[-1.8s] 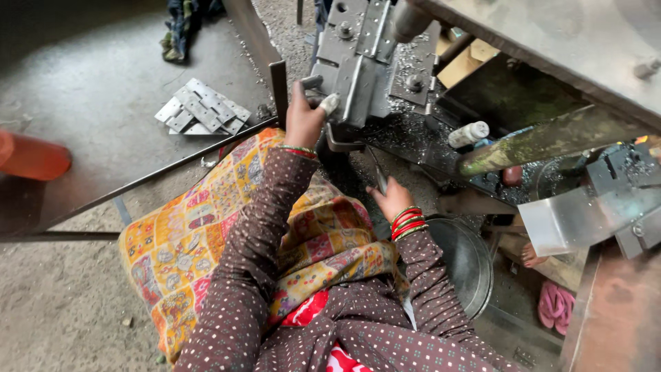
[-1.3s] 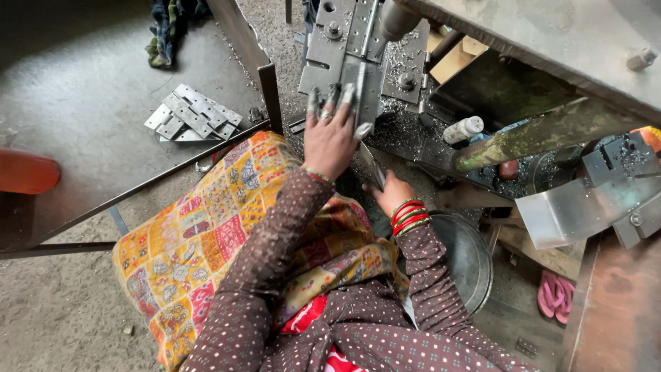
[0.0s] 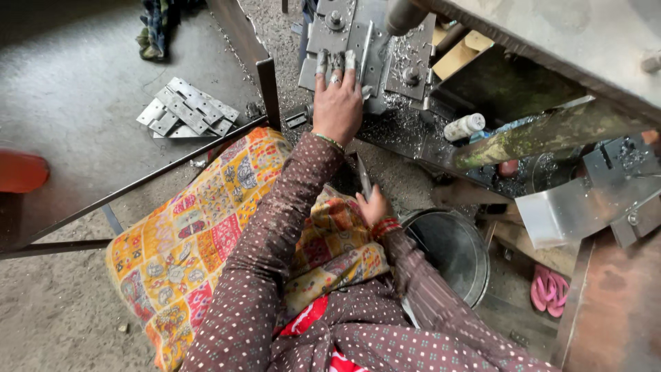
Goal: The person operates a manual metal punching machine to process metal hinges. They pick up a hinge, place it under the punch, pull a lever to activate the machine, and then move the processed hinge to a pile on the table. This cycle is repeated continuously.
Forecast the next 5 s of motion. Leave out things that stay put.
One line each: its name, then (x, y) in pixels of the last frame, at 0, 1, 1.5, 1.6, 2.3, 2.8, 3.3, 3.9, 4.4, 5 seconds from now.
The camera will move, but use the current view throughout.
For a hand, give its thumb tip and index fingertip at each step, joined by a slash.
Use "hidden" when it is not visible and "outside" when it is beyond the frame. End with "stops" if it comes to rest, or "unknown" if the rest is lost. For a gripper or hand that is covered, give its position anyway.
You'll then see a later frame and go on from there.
metal machine lever handle: (364, 178) (367, 174) (365, 176) (358, 179) (374, 164) (374, 164) (374, 163) (364, 175) (373, 167) (373, 168)
steel hinge: (364, 54) (376, 18) (376, 16) (374, 19) (368, 109) (342, 70) (349, 77) (366, 64) (369, 51) (370, 35)
left hand: (355, 91)/(351, 79) (364, 53)/(364, 45) (361, 55)/(360, 48) (360, 57)/(359, 49) (356, 134)/(357, 122) (376, 63)/(377, 55) (355, 106)/(327, 72) (355, 99)/(352, 82) (361, 84)/(356, 69) (359, 76)/(359, 59)
right hand: (357, 191)/(373, 186) (359, 191)/(375, 184) (358, 190)/(374, 187) (351, 188)/(367, 182) (381, 177)/(399, 164) (379, 177)/(395, 167) (379, 176)/(392, 169) (356, 189)/(372, 186) (366, 190)/(383, 186) (366, 192)/(386, 186)

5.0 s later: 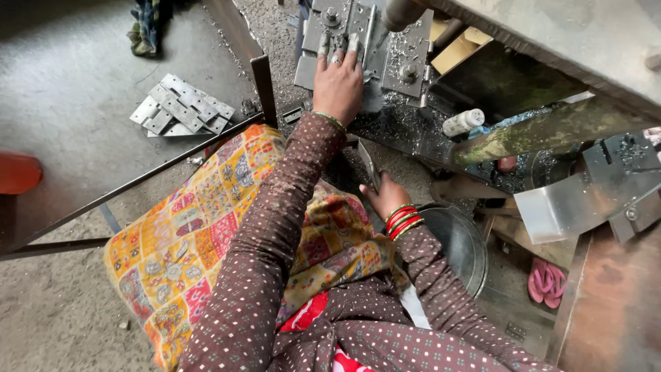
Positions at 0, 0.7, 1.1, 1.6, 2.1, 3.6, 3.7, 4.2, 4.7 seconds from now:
metal machine lever handle: (370, 168) (362, 180) (364, 176) (362, 151) (364, 142) (383, 150) stops
steel hinge: (367, 36) (369, 22) (374, 16) stops
steel hinge: (183, 103) (183, 103) (183, 103) (183, 103) (183, 103) (186, 115) (188, 117) (190, 116) (195, 115)
left hand: (356, 77)/(356, 60) (354, 59)/(353, 50) (345, 101)/(349, 85) (329, 188)/(336, 168) (297, 143)/(287, 127) (185, 132)/(167, 139) (184, 135)/(167, 139) (178, 133)/(170, 135) (179, 131)/(173, 133)
right hand: (362, 193)/(382, 186) (355, 192)/(375, 180) (359, 192)/(374, 184) (369, 169)/(362, 161) (363, 162)/(368, 142) (376, 162)/(394, 149) stops

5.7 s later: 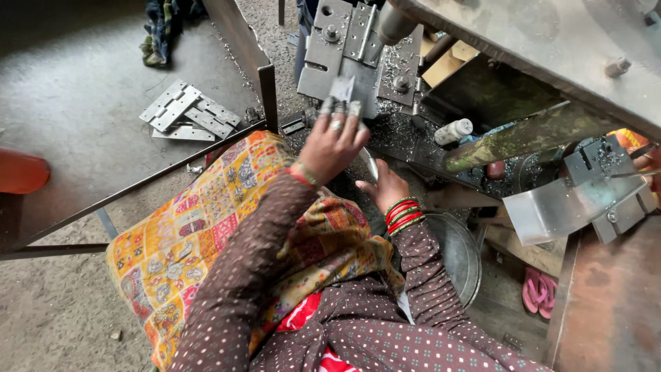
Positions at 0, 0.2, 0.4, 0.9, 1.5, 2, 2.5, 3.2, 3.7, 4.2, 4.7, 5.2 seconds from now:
metal machine lever handle: (370, 165) (366, 165) (367, 165) (369, 167) (369, 163) (367, 168) (357, 181) (364, 174) (359, 182) (355, 182) (367, 167) (366, 171)
steel hinge: (340, 103) (353, 87) (358, 84) (357, 93) (360, 84) (361, 78) (359, 75) (362, 59) (363, 47) (363, 33) (358, 105) (335, 82)
left hand: (355, 131)/(355, 119) (360, 124)/(359, 103) (356, 112)/(349, 101) (365, 129)/(374, 103) (363, 128)/(358, 94) (353, 110)/(352, 93) (349, 113)/(348, 100) (355, 92)/(353, 85) (356, 82)/(358, 76) (353, 69)/(352, 70) (350, 136)/(351, 119) (363, 89)/(362, 79)
right hand: (357, 183)/(378, 159) (356, 184)/(377, 160) (358, 184)/(380, 160) (357, 184)/(376, 170) (357, 184)/(378, 166) (359, 186)/(378, 170) (352, 193)/(368, 180) (360, 192)/(377, 181) (352, 193)/(370, 182) (347, 197)/(363, 185) (374, 175)/(390, 163) (373, 179)/(387, 167)

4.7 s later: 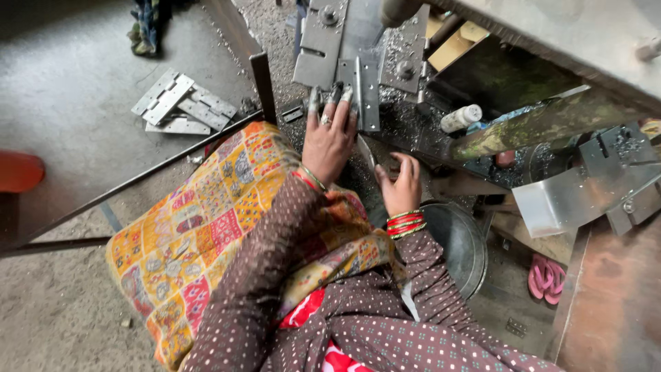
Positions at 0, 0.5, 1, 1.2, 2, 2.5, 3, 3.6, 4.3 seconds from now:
metal machine lever handle: (369, 157) (368, 162) (371, 160) (366, 159) (362, 174) (368, 166) (371, 163) (368, 167) (375, 161)
steel hinge: (357, 93) (332, 68) (359, 82) (355, 64) (357, 48) (362, 33) (368, 23) (359, 15) (359, 15)
left hand: (350, 126)/(350, 107) (363, 75)/(362, 64) (370, 114)/(352, 82) (354, 92)/(347, 69) (354, 72)/(349, 54) (357, 74)/(353, 63) (355, 65)/(357, 55) (297, 96)/(292, 70) (147, 107)/(143, 90)
right hand: (376, 166)/(393, 153) (375, 169)/(390, 156) (375, 171)/(388, 157) (369, 177)/(385, 163) (358, 185)/(374, 178) (363, 191)/(380, 181) (366, 189)/(384, 185) (358, 190)/(371, 184) (367, 185)/(380, 182)

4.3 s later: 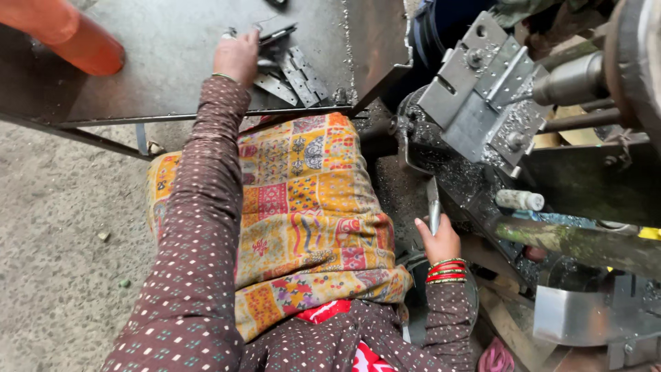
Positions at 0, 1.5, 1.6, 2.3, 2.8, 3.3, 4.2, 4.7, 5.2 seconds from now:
metal machine lever handle: (434, 204) (424, 202) (422, 202) (407, 204) (414, 196) (404, 208) (397, 205) (428, 198) (433, 211)
steel hinge: (265, 46) (424, 101) (455, 125) (481, 127) (479, 111) (481, 109) (500, 80) (485, 120) (501, 146)
left hand: (247, 51)/(252, 33) (399, 92)/(386, 80) (416, 123)/(408, 98) (448, 149)/(454, 131) (449, 133)/(454, 117) (453, 130)/(455, 119) (466, 101)/(469, 92) (444, 150)/(451, 142) (484, 157)/(485, 151)
right hand: (417, 221)/(428, 223) (408, 216)/(426, 217) (407, 216)/(426, 217) (394, 218)/(410, 215) (398, 221)/(417, 221) (393, 220)/(411, 218) (388, 217)/(403, 215) (433, 215)/(452, 209) (440, 218)/(456, 213)

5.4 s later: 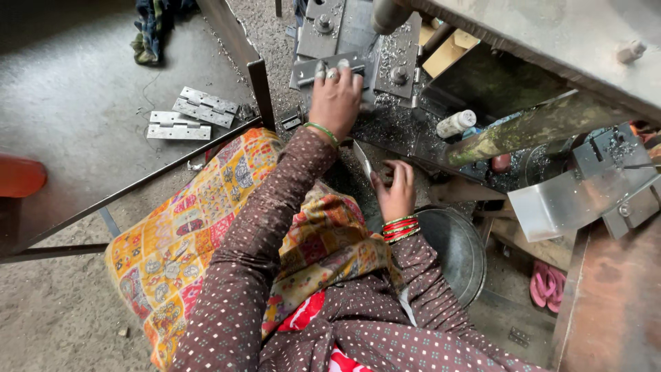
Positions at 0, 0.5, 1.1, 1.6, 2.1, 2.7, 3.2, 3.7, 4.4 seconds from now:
metal machine lever handle: (366, 165) (369, 166) (364, 179) (358, 175) (355, 179) (352, 180) (361, 178) (368, 166) (366, 160)
steel hinge: (328, 74) (357, 86) (354, 72) (351, 52) (354, 57) (356, 42) (360, 22) (354, 22) (354, 22)
steel hinge: (206, 106) (206, 106) (206, 106) (206, 106) (206, 106) (206, 106) (206, 106) (206, 106) (211, 94)
left hand: (361, 87)/(356, 74) (364, 109)/(349, 87) (347, 100)/(344, 84) (348, 82)/(345, 71) (345, 89)/(343, 74) (349, 79)/(347, 65) (352, 63)/(351, 55) (298, 107)/(292, 80) (211, 105)/(211, 95)
right hand: (374, 174)/(387, 163) (373, 181)/(385, 168) (359, 194)/(376, 182) (353, 193)/(371, 185) (346, 190)/(360, 185) (344, 193)/(361, 186) (352, 194)/(371, 185) (365, 188)/(381, 181) (365, 174)/(377, 166)

